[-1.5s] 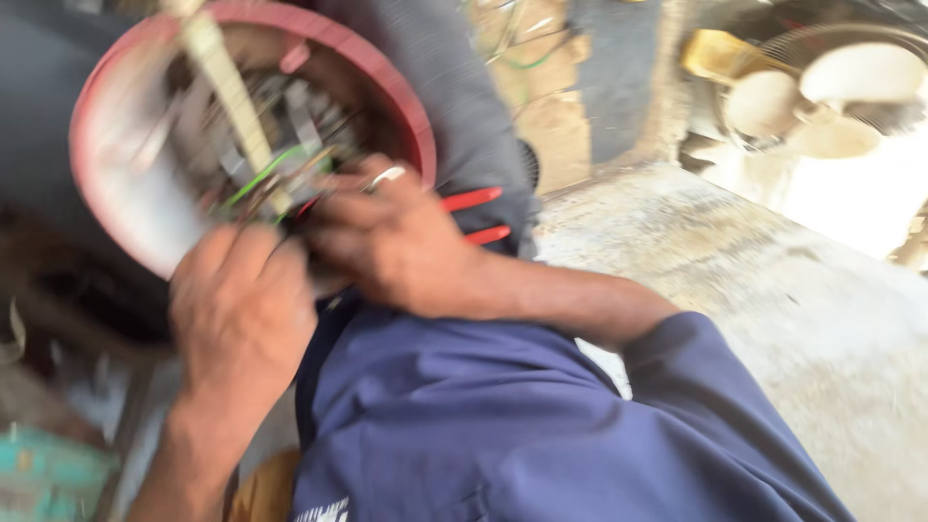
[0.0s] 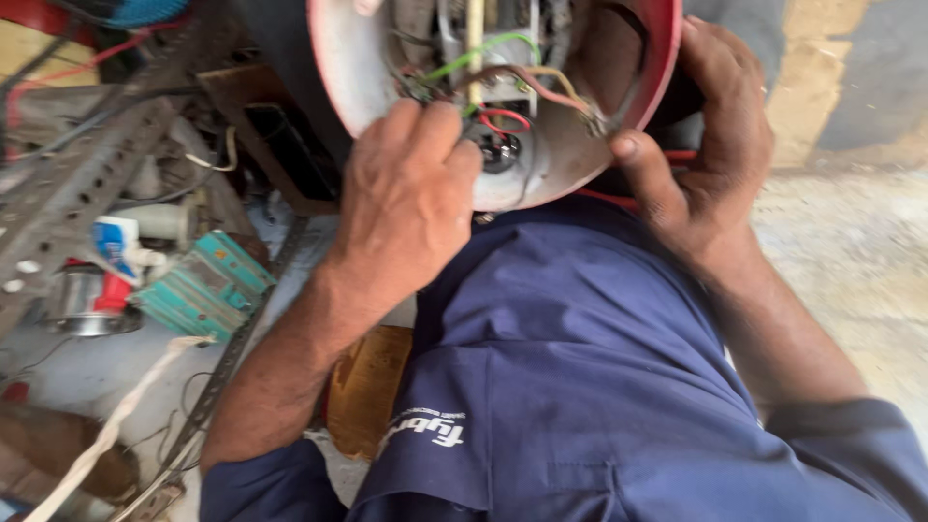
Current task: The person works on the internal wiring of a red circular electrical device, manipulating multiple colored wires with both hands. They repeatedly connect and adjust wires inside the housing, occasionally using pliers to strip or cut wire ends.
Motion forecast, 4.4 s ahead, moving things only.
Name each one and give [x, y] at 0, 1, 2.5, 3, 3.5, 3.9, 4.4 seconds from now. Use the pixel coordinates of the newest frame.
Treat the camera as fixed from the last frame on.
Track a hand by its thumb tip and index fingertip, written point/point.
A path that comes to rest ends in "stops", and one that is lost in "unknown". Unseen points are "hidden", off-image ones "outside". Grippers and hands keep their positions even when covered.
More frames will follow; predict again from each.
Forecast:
red round motor housing with wires: [493, 73] [461, 73] [458, 77] [468, 82] [501, 65] [524, 47] [531, 44]
left hand: [466, 174]/[457, 175] [450, 171]/[437, 175] [453, 161]/[438, 172] [448, 159]/[436, 164] [472, 153]/[455, 170] [492, 140]/[473, 165] [502, 148]/[485, 160]
right hand: [613, 140]/[688, 37] [579, 152]/[647, 41] [579, 146]/[638, 42] [594, 162]/[675, 80] [536, 177]/[541, 148] [540, 191]/[554, 144] [536, 193]/[549, 142]

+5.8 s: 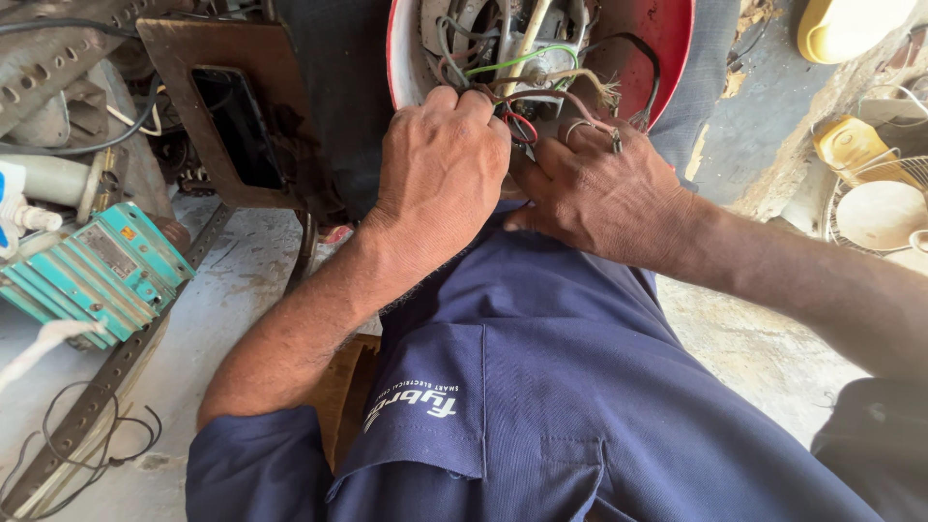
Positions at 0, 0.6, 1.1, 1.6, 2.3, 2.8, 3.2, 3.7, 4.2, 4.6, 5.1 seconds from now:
left hand: [491, 143]/[478, 147] [413, 144]/[417, 133] [417, 187]/[412, 189] [512, 271]/[498, 253] [446, 167]/[433, 145] [412, 54]/[411, 61] [429, 68]/[417, 58] [405, 48]/[388, 20] [447, 134]/[446, 116] [372, 86]/[335, 24] [390, 118]/[372, 46]
right hand: [512, 235]/[532, 165] [513, 225]/[505, 144] [600, 201]/[623, 150] [544, 244]/[532, 219] [625, 173]/[615, 173] [638, 163]/[644, 153] [654, 151]/[669, 141] [690, 136]/[701, 120] [659, 177]/[670, 164] [656, 161]/[653, 152] [603, 165]/[605, 149]

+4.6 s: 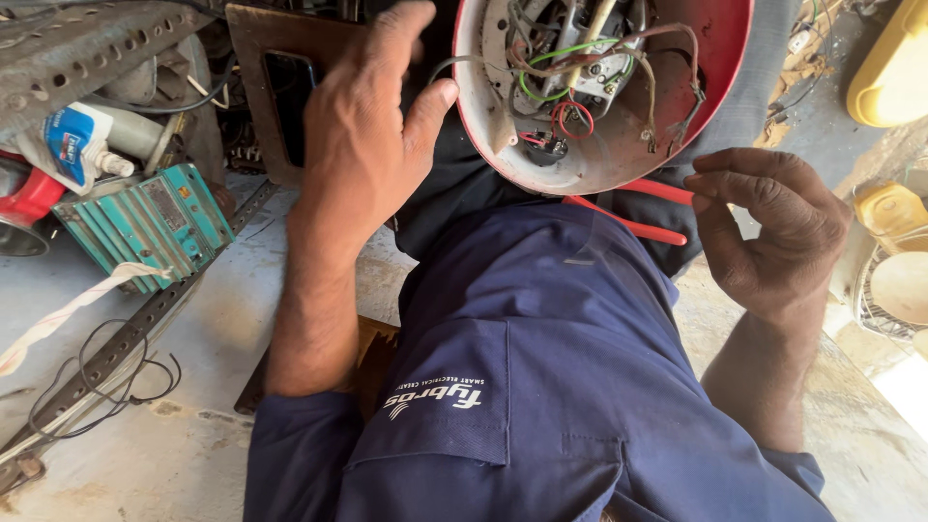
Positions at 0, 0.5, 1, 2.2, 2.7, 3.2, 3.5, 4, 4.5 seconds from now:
left hand: [441, 79]/[420, 16] [453, 111]/[449, 42] [507, 148]/[514, 75] [412, 39]/[401, 4] [394, 112]/[389, 92] [471, 164]/[426, 154] [467, 141]/[463, 133] [502, 192]/[488, 191] [539, 203]/[547, 191]
right hand: [704, 189]/[703, 179] [651, 185]/[656, 169] [549, 186]/[561, 169] [604, 213]/[605, 200] [789, 124]/[791, 128] [762, 123]/[782, 116] [717, 177]/[769, 129] [521, 229]/[542, 187] [574, 202]/[547, 197]

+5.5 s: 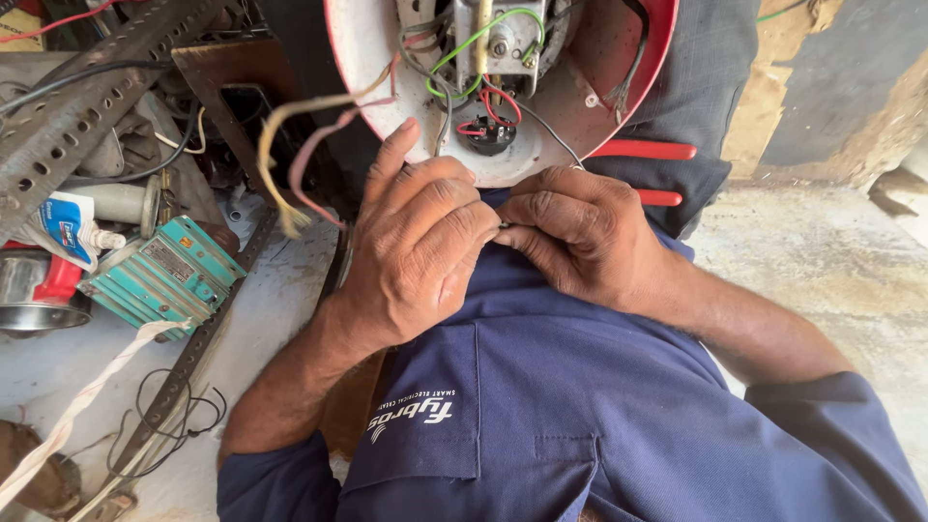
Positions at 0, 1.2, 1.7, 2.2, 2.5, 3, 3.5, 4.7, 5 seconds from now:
red round motor housing with wires: [500, 65] [486, 79] [486, 81] [479, 84] [479, 89] [477, 56] [496, 50] stops
left hand: [493, 225]/[487, 218] [429, 142]/[427, 135] [441, 119]/[431, 134] [447, 123]/[447, 106] [458, 132]/[447, 130] [372, 190]/[385, 166] [320, 196]/[332, 187] [288, 171]/[282, 166] [462, 209]/[464, 170]
right hand: [494, 243]/[501, 212] [558, 150]/[655, 52] [554, 149]/[645, 53] [556, 164]/[641, 54] [560, 144]/[635, 50] [573, 119]/[645, 8] [612, 129]/[665, 64] [533, 194]/[546, 165] [507, 239]/[546, 162]

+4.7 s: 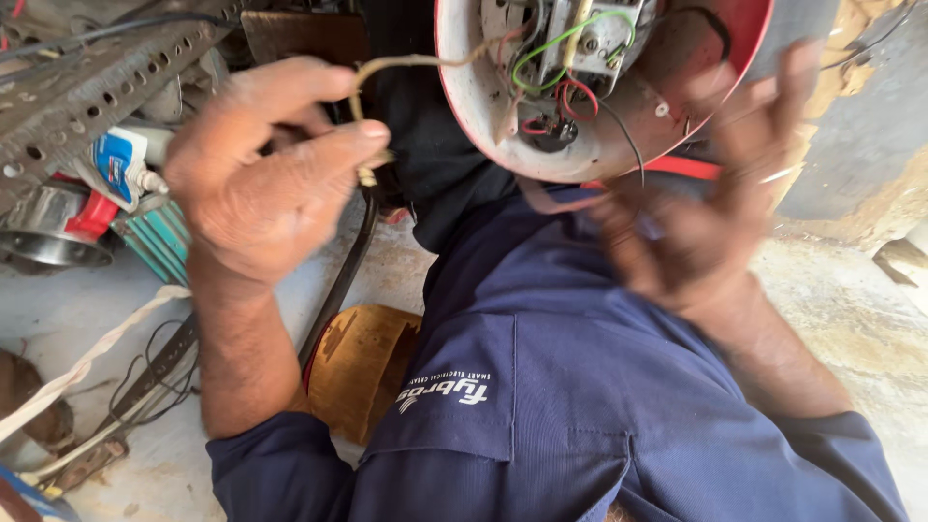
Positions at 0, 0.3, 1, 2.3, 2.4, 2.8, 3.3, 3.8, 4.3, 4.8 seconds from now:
red round motor housing with wires: [600, 61] [600, 61] [578, 70] [499, 88] [499, 88] [495, 90] [504, 92] [567, 93] [598, 72] [605, 58]
left hand: [378, 137]/[383, 128] [555, 195]/[569, 155] [545, 138]/[548, 121] [486, 145]/[485, 155] [487, 145]/[489, 154] [483, 150]/[491, 152] [502, 165]/[501, 166] [442, 116]/[453, 87] [592, 106]/[616, 61] [530, 79]/[516, 80]
right hand: [598, 202]/[615, 175] [577, 238]/[628, 168] [677, 152]/[754, 92] [559, 191]/[655, 93] [559, 190]/[655, 97] [562, 186]/[655, 99] [579, 180]/[655, 79] [637, 162]/[733, 56] [660, 157]/[778, 38] [634, 173]/[747, 54]

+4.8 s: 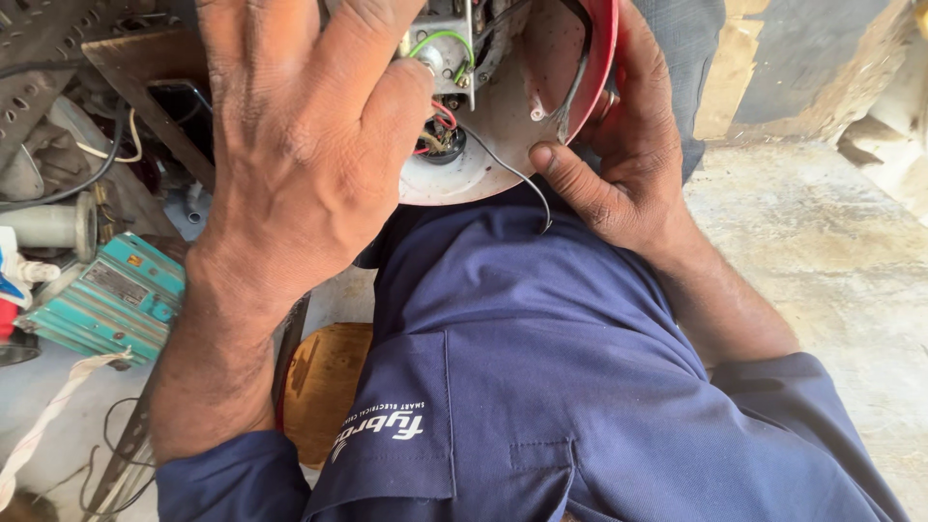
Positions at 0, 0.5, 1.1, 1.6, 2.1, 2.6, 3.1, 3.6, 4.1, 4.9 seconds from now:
red round motor housing with wires: [457, 70] [436, 77] [430, 17] [430, 17] outside outside [426, 26] [455, 38] [446, 44] [444, 38]
left hand: [386, 105]/[371, 107] [292, 208]/[281, 194] [451, 225]/[450, 198] [448, 195]/[461, 189] [351, 123]/[365, 114] outside [288, 49]/outside [335, 61]/outside [320, 68]/outside [321, 71]/outside
right hand: [537, 162]/[624, 17] [541, 150]/[618, 1] [482, 232]/[486, 185] [491, 212]/[491, 185] [404, 135]/[390, 94] [439, 122]/[427, 101] [476, 134]/[471, 107] [507, 128]/[494, 89] [512, 135]/[504, 95] [544, 107]/[547, 82]

